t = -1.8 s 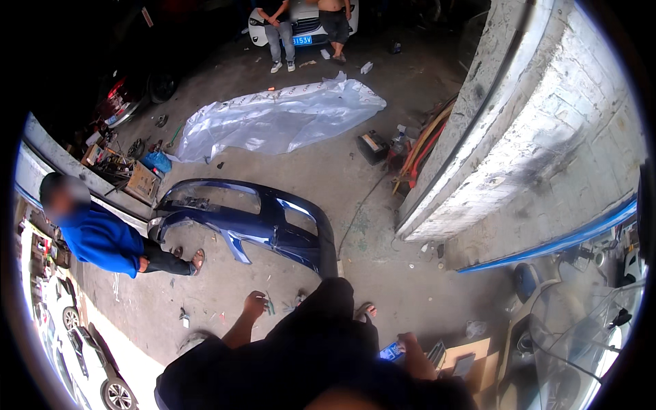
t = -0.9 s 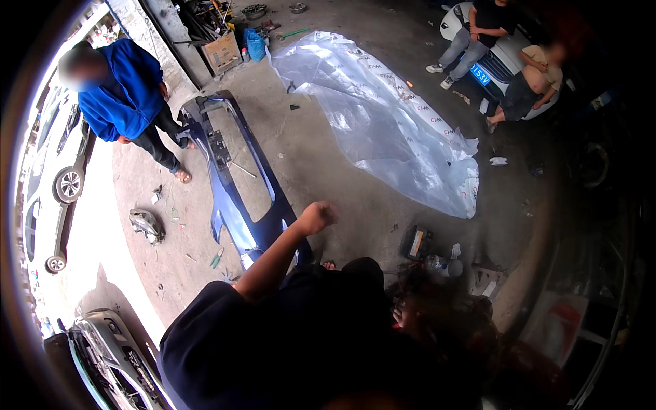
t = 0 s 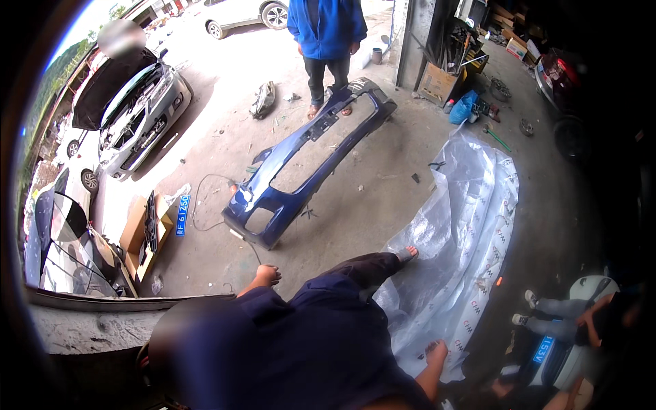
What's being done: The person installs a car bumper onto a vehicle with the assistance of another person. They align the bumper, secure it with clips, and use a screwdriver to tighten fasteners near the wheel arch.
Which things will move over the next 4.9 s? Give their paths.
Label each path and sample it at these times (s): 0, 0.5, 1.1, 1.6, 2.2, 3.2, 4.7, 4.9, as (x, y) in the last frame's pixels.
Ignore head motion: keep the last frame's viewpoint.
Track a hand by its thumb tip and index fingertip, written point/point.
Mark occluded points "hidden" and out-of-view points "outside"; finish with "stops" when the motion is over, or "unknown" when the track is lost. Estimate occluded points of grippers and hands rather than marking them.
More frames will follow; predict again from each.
orange-handled screwdriver: (499, 282) (499, 282) (499, 282) (499, 282) (499, 282) (499, 282) (495, 289) (500, 266)
left hand: (275, 267)/(277, 268) (391, 206)/(388, 207) (324, 324)/(328, 321) (349, 303)/(347, 303) (342, 301)/(342, 300) (330, 184)/(333, 185) (461, 265)/(459, 268) (476, 244)/(477, 247)
right hand: (439, 341)/(435, 342) (472, 330)/(467, 332) (496, 240)/(494, 242) (490, 242)/(488, 246) (491, 252)/(489, 257) (489, 273)/(486, 276) (494, 286)/(496, 287) (501, 273)/(499, 271)

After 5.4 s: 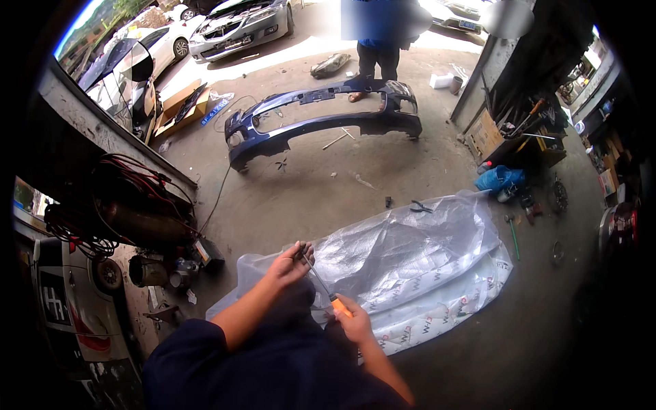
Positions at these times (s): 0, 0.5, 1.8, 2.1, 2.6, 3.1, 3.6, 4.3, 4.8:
orange-handled screwdriver: (332, 297) (225, 228) (182, 116) (164, 120) (152, 120) (162, 110) (179, 93) (162, 83) (171, 56)
left hand: (296, 242)/(303, 245) (204, 225)/(206, 220) (157, 145)/(158, 140) (153, 147)/(155, 142) (150, 144)/(153, 140) (149, 122)/(151, 119) (170, 95)/(174, 94) (156, 96)/(158, 95) (172, 72)/(174, 71)
right hand: (335, 311)/(337, 297) (236, 235)/(237, 228) (196, 119)/(193, 124) (175, 123)/(173, 122) (160, 116)/(163, 116) (174, 106)/(177, 109) (181, 88)/(187, 86) (168, 78)/(171, 80) (177, 63)/(180, 62)

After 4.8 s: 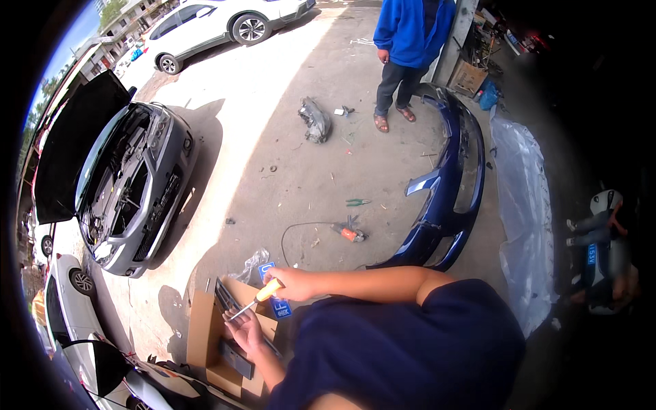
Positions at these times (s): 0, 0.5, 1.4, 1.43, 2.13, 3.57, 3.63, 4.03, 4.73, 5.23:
orange-handled screwdriver: (255, 300) (249, 246) (179, 203) (179, 203) (135, 224) (74, 296) (75, 298) (70, 290) (91, 263) (89, 275)
silver screw with washer: hidden hidden (165, 217) (164, 216) (148, 270) (80, 316) (80, 317) (74, 304) (97, 271) (90, 276)
left hand: (224, 319)/(223, 312) (213, 244)/(216, 238) (159, 219)/(160, 215) (157, 219)/(158, 214) (145, 277)/(142, 271) (79, 320)/(78, 317) (79, 321)/(78, 317) (74, 307)/(73, 303) (96, 272)/(97, 271) (90, 274)/(90, 275)
right hand: (276, 291)/(271, 284) (263, 241)/(268, 236) (196, 198)/(194, 193) (195, 193)/(194, 195) (142, 207)/(143, 207) (74, 287)/(75, 286) (74, 289)/(77, 289) (68, 280)/(70, 280) (91, 261)/(93, 262) (90, 275)/(91, 275)

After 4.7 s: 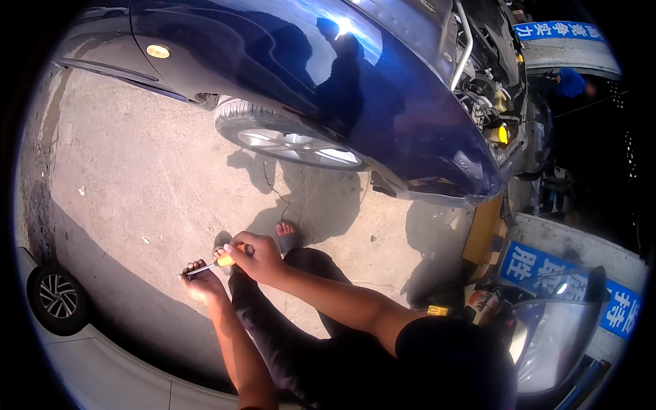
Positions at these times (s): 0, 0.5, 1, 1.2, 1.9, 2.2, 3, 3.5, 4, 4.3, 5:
orange-handled screwdriver: (216, 263) (247, 320) (296, 264) (313, 245) (357, 194) (364, 203) (372, 207) (410, 198) (409, 198) (407, 198) (396, 192)
silver screw with washer: (186, 274) (196, 318) (335, 226) (390, 187) (398, 201) (415, 222) (420, 217) (442, 194) hidden hidden hidden
left hand: (177, 277)/(185, 273) (189, 312)/(199, 314) (360, 198)/(368, 192) (382, 192)/(389, 186) (392, 190)/(393, 157) (399, 189)/(400, 163) (393, 185)/(395, 166) (389, 172)/(393, 164) (387, 172)/(391, 170) stops
right hand: (223, 251)/(228, 251) (275, 310)/(273, 308) (333, 230)/(334, 220) (340, 207)/(344, 202) (340, 195)/(343, 182) (346, 203)/(351, 188) (351, 207)/(357, 199) (360, 197)/(366, 191) (364, 193)/(372, 187) (362, 191)/(371, 186) (368, 198)/(368, 182)

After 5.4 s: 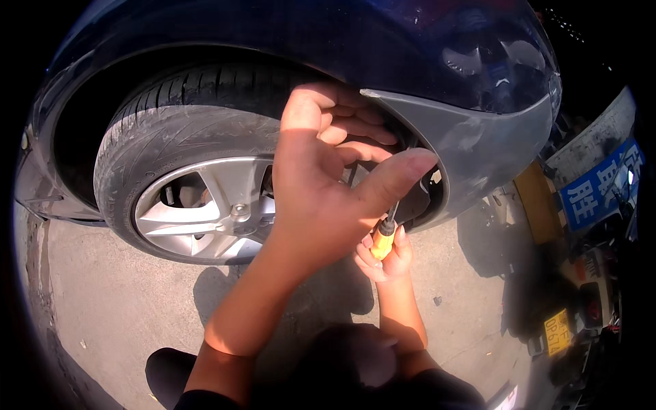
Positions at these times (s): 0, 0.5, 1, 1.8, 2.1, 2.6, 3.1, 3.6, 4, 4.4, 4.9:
orange-handled screwdriver: (390, 220) (392, 216) (388, 217) (394, 226) (378, 197) (355, 209) (365, 196) (381, 196) (359, 207) (352, 224) (368, 222)
left hand: (415, 150)/(362, 89) (421, 121)/(370, 65) (420, 126)/(377, 73) (427, 118)/(343, 57) (405, 117)/(337, 49) (334, 109)/(315, 80) (396, 103)/(339, 56) (409, 121)/(367, 85) (390, 101)/(354, 167) (375, 95)/(348, 160) (361, 91)/(336, 154)
right hand: (407, 228)/(374, 225) (408, 229)/(388, 224) (398, 227)/(378, 228) (395, 251)/(388, 231) (399, 238)/(364, 234) (357, 252)/(367, 222) (373, 248)/(356, 228) (358, 243)/(375, 221) (353, 248)/(364, 217) (361, 252)/(359, 222) (363, 246)/(389, 224)

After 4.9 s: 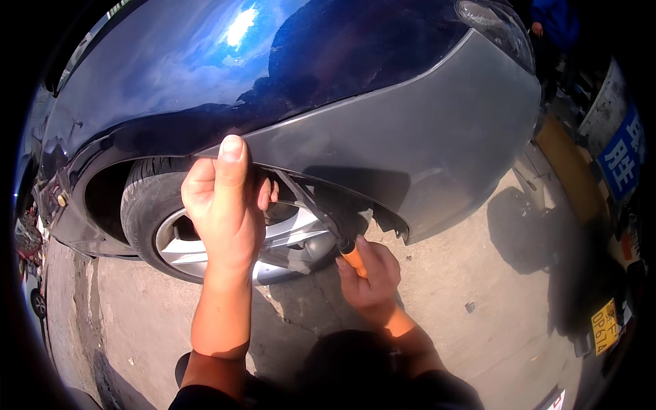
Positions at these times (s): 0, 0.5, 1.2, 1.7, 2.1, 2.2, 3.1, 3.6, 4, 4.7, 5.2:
orange-handled screwdriver: (339, 237) (334, 231) (325, 222) (331, 218) (327, 191) (329, 195) (314, 225) (308, 218) (319, 225) (319, 228) (326, 230)
left hand: (232, 137)/(237, 188) (241, 136)/(245, 184) (249, 126)/(253, 176) (253, 134)/(254, 181) (254, 142)/(252, 187) (257, 141)/(251, 188) (234, 139)/(246, 186) (223, 142)/(252, 167) (233, 132)/(244, 186) (223, 130)/(246, 178) (233, 131)/(251, 175)
right hand: (340, 260)/(357, 237) (333, 251)/(343, 226) (320, 257)/(334, 230) (319, 262)/(334, 236) (318, 261)/(339, 225) (324, 261)/(338, 226) (320, 266)/(333, 235) (315, 265)/(329, 239) (316, 269)/(324, 237) (316, 269)/(328, 238) (319, 263)/(334, 230)

